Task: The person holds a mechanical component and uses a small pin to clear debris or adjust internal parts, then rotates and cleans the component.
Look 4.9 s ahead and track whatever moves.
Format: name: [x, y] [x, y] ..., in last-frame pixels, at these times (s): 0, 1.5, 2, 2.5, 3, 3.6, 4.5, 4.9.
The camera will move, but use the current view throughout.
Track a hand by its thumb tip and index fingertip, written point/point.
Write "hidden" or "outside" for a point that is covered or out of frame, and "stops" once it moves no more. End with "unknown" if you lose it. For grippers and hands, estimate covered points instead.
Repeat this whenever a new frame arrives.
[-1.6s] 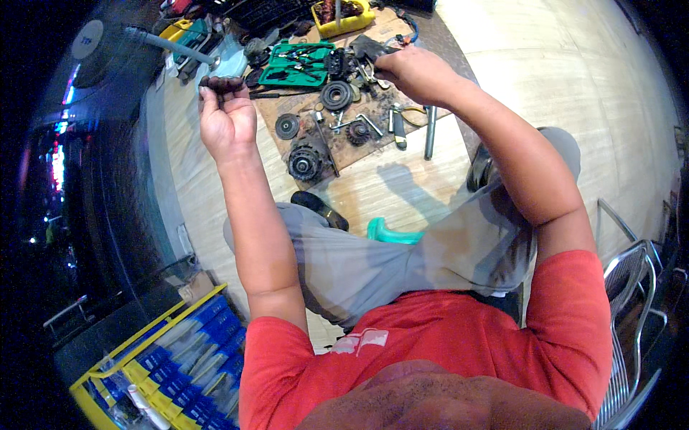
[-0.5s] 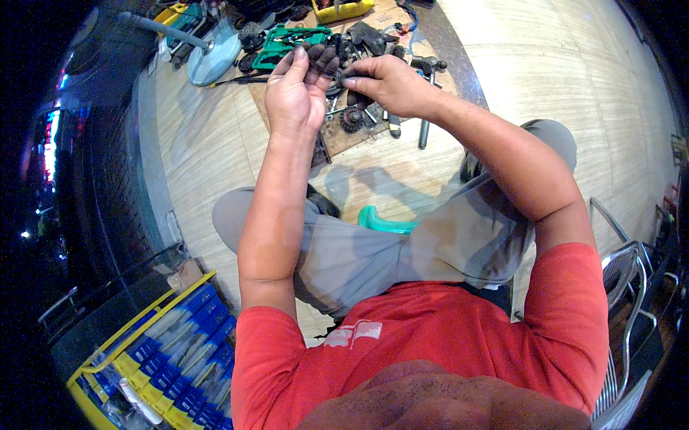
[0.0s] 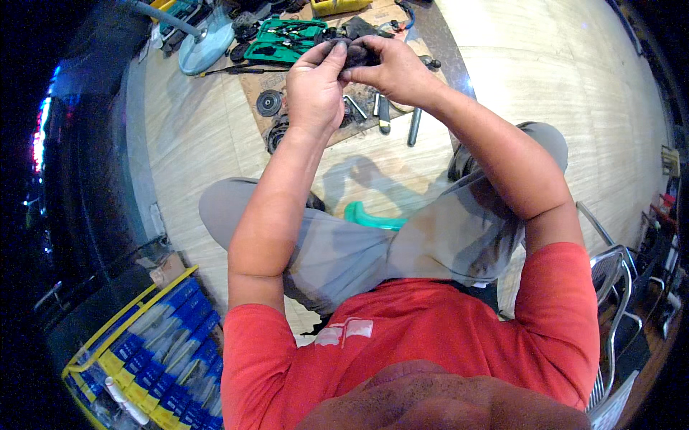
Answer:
small black mechanical component: [353, 54] [349, 60] [355, 53] [355, 53] [355, 54] [372, 62] [371, 64] [380, 50]
left hand: [338, 44]/[344, 40] [340, 39]/[348, 43] [348, 40]/[342, 39] [344, 45]/[351, 43] [314, 36]/[323, 33] [343, 51]/[346, 50] [366, 78]/[363, 74] [352, 55]/[363, 58]
right hand: [344, 75]/[345, 56] [349, 73]/[354, 78] [353, 64]/[355, 59] [350, 66]/[353, 60] [354, 65]/[356, 59] [374, 75]/[374, 64] [377, 75]/[368, 58] [379, 56]/[379, 48]

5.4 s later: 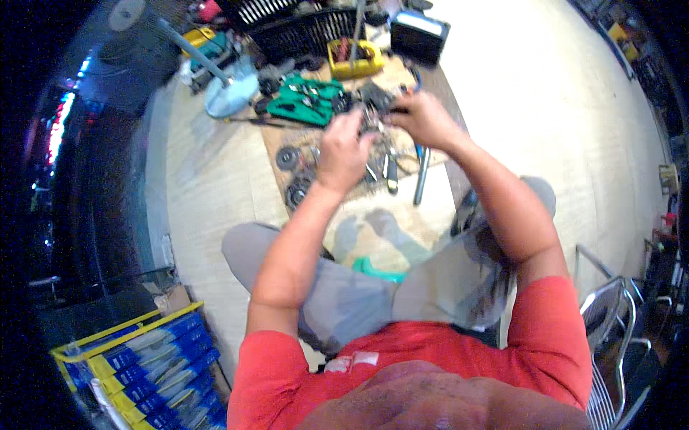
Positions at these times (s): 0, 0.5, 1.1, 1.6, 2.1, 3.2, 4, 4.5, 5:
small black mechanical component: [394, 111] [388, 116] [390, 119] [392, 135] [394, 150] [392, 142] [373, 147] [374, 143] [373, 148]
left hand: [371, 134]/[360, 109] [370, 140]/[362, 121] [360, 141]/[366, 130] [363, 152]/[368, 145] [359, 158]/[366, 149] [359, 146]/[362, 136] [361, 150]/[362, 147] [364, 145]/[361, 145] [364, 151]/[363, 149]
right hand: [384, 120]/[387, 113] [383, 127]/[382, 120] [388, 130]/[390, 125] [389, 147]/[398, 145] [391, 161]/[396, 157] [391, 148]/[393, 143] [382, 149]/[389, 146] [377, 147]/[386, 141] [375, 153]/[383, 148]

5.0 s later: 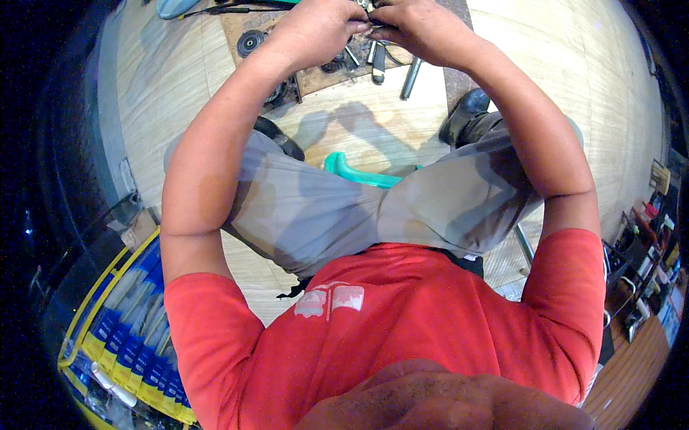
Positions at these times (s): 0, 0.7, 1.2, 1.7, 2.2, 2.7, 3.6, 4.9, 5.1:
small black mechanical component: [375, 24] [385, 16] [388, 16] [388, 9] [383, 2] [374, 20] [377, 5] outside outside
thin metal pin: hidden hidden hidden hidden hidden [363, 27] [365, 10] outside outside
left hand: [361, 26]/[358, 24] [367, 27]/[366, 22] [358, 24]/[360, 17] [347, 15]/[344, 12] [327, 11]/[332, 10] [352, 33]/[348, 28] [356, 14]/[356, 8] outside [334, 3]/[337, 0]
right hand: [377, 29]/[388, 26] [395, 23]/[394, 19] [398, 17]/[399, 18] [389, 10]/[388, 4] [387, 5]/outside [384, 24]/[381, 19] [382, 11]/[385, 4] outside outside

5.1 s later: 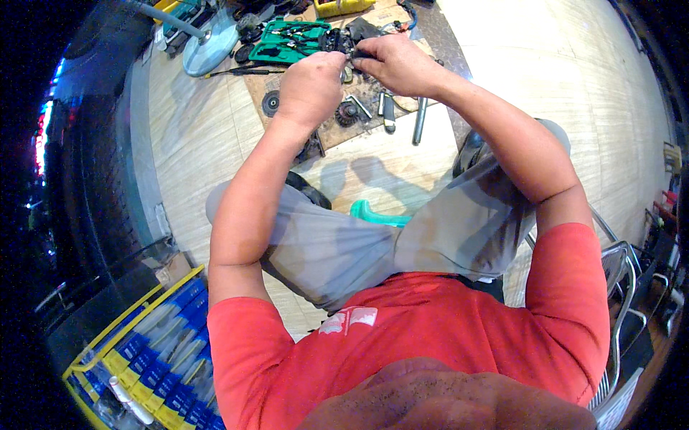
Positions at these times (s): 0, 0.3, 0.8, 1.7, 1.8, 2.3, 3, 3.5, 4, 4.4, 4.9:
small black mechanical component: [358, 55] [369, 63] [359, 52] [373, 43] [373, 44] [381, 46] [381, 45] [367, 44] [362, 44] [360, 45] [368, 46]
thin metal pin: [349, 58] [350, 56] [351, 53] [363, 60] [363, 61] [365, 60] [368, 59] [359, 50] stops
left hand: [338, 68]/[340, 65] [355, 80]/[359, 74] [343, 57]/[342, 51] [358, 66]/[358, 63] [358, 67]/[358, 63] [361, 68]/[364, 67] [363, 67]/[358, 64] [354, 55]/[363, 57] [355, 51]/[359, 52] [358, 54]/[359, 54] [359, 53]/[370, 56]
right hand: [358, 63]/[362, 59] [368, 67]/[370, 64] [356, 58]/[361, 60] [366, 50]/[373, 51] [367, 50]/[373, 53] [376, 43]/[380, 48] [377, 42]/[379, 46] [368, 47]/[365, 46] [365, 49]/[361, 44] [364, 50]/[363, 44] [368, 46]/[368, 45]

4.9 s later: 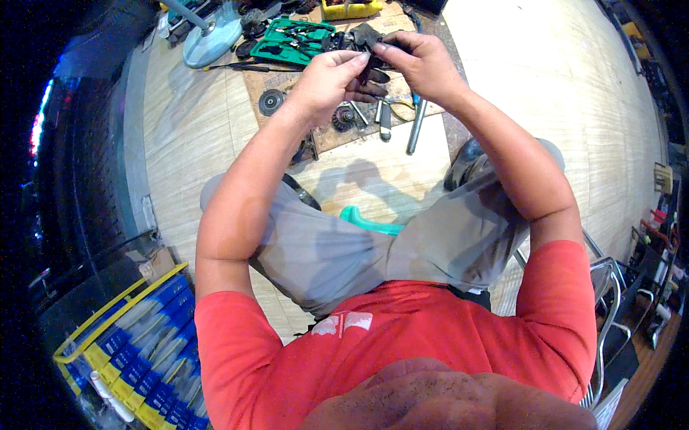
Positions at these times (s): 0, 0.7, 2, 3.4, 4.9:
thin metal pin: [370, 54] [376, 60] [381, 63] [380, 60] hidden
left hand: [369, 59]/[378, 63] [376, 67]/[384, 72] [378, 73]/[376, 71] [385, 75]/[374, 78] [385, 74]/[377, 75]

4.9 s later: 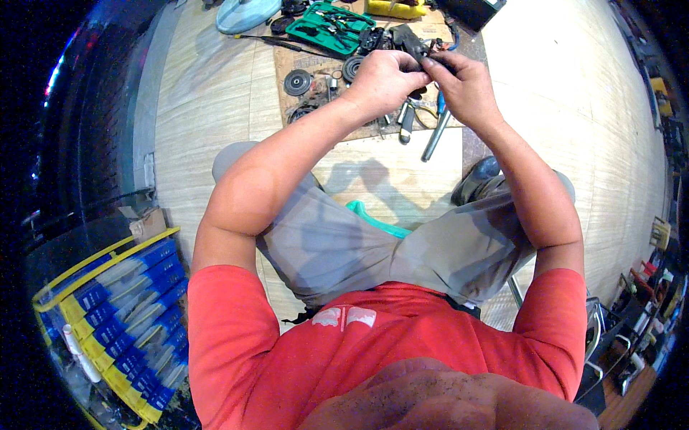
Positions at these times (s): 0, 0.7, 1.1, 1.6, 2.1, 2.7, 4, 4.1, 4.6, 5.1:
small black mechanical component: [426, 62] [421, 70] [427, 71] [427, 76] [421, 74] [424, 75] [423, 78] [422, 80] [425, 79] [429, 79]
left hand: [429, 78]/[420, 77] [422, 61]/[423, 61] [432, 62]/[431, 61] [428, 65]/[417, 63] [423, 59]/[417, 56] [424, 64]/[418, 65] [423, 67]/[417, 69] [425, 68]/[414, 70] [425, 70]/[417, 69] [429, 70]/[423, 70]
right hand: [427, 65]/[427, 61] [421, 80]/[419, 79] [425, 80]/[421, 78] [424, 85]/[425, 83] [424, 84]/[424, 85] [423, 87]/[422, 82] stops

